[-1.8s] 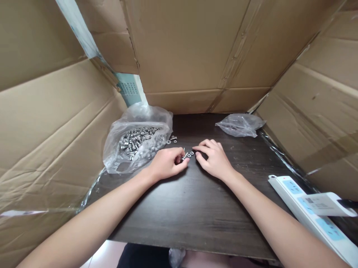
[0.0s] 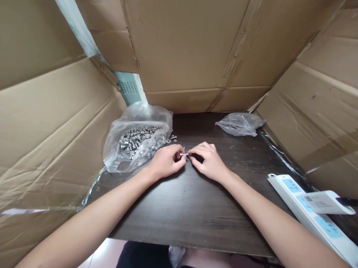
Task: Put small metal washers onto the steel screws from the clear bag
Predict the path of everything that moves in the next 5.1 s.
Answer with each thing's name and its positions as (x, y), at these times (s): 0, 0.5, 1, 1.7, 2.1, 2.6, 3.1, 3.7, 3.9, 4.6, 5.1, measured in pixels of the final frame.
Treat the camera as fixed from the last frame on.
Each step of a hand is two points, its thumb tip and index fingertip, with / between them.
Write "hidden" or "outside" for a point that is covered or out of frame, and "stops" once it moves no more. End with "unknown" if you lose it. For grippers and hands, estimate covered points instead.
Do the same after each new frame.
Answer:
steel screw: (185, 154) (188, 167) (191, 172) (191, 171) (191, 171) (192, 177) (191, 176) (191, 176) (191, 176) (191, 176) (184, 156)
left hand: (184, 157)/(184, 156) (188, 170)/(186, 170) (190, 175)/(188, 174) (191, 173)/(187, 173) (191, 174)/(187, 173) (191, 180)/(188, 179) (190, 179)/(187, 179) (190, 180)/(187, 179) (189, 180)/(188, 179) (190, 180)/(187, 179) (184, 159)/(183, 159)
right hand: (191, 157)/(187, 156) (175, 135)/(173, 136) (173, 137)/(172, 134) (178, 143)/(174, 142) (178, 142)/(172, 142) (187, 144)/(180, 141) (192, 156)/(183, 150) (191, 156)/(185, 155) (190, 157)/(184, 154) (190, 155)/(187, 152) (196, 143)/(197, 140)

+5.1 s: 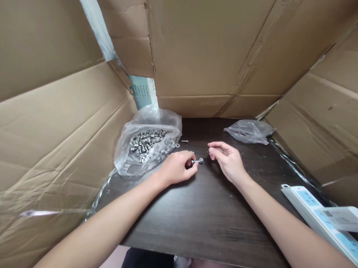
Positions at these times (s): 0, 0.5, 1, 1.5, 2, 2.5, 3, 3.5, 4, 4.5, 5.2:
right hand: (209, 149)/(208, 146) (203, 159)/(201, 159) (206, 159)/(199, 159) (204, 159)/(200, 159) (204, 160)/(199, 157) (204, 161)/(199, 159) (204, 162)/(201, 159) (205, 159)/(202, 158) (205, 163)/(204, 164) (204, 164)/(204, 163) (213, 155)/(224, 173)

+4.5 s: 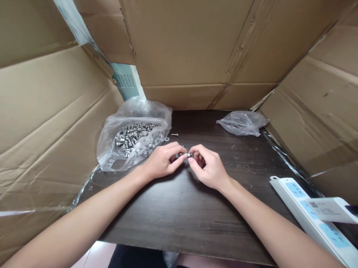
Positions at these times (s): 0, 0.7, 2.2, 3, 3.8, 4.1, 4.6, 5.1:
right hand: (190, 158)/(190, 156) (199, 148)/(209, 167) (189, 154)/(190, 152) (205, 143)/(207, 164) (191, 155)/(189, 155) (196, 151)/(199, 135) (189, 153)/(190, 149) (191, 151)/(192, 160)

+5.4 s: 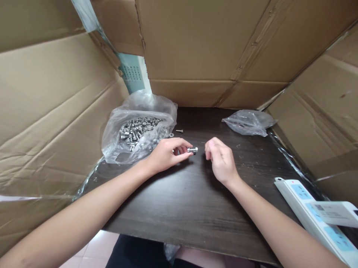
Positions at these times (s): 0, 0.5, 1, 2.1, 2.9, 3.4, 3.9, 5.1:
right hand: (209, 141)/(210, 160) (198, 153)/(196, 148) (199, 153)/(194, 150) (196, 152)/(194, 153) (197, 150)/(198, 160) (198, 149)/(197, 154) (198, 154)/(197, 151) (197, 153)/(195, 151)

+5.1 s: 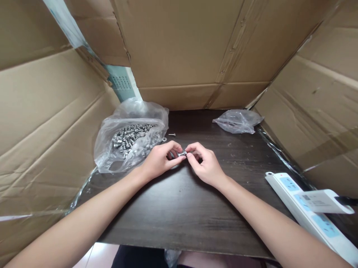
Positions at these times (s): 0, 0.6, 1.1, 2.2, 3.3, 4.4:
left hand: (185, 159)/(182, 153) (181, 156)/(185, 154) (183, 160)/(180, 161) (183, 158)/(181, 158) stops
right hand: (188, 155)/(187, 154) (186, 157)/(186, 155) (187, 157)/(184, 157) (186, 156)/(182, 156) (187, 156)/(186, 162) (188, 156)/(190, 165)

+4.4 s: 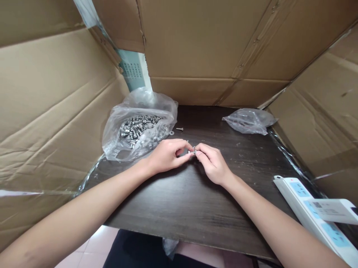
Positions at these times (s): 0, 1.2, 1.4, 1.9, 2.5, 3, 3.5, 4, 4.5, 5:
right hand: (196, 151)/(197, 159) (197, 150)/(199, 158) (197, 150)/(199, 159) (197, 150)/(196, 156) (198, 149)/(196, 154) (197, 149)/(198, 160) (197, 150)/(196, 155) (196, 150)/(194, 153) (197, 150)/(196, 155) (197, 149)/(196, 157)

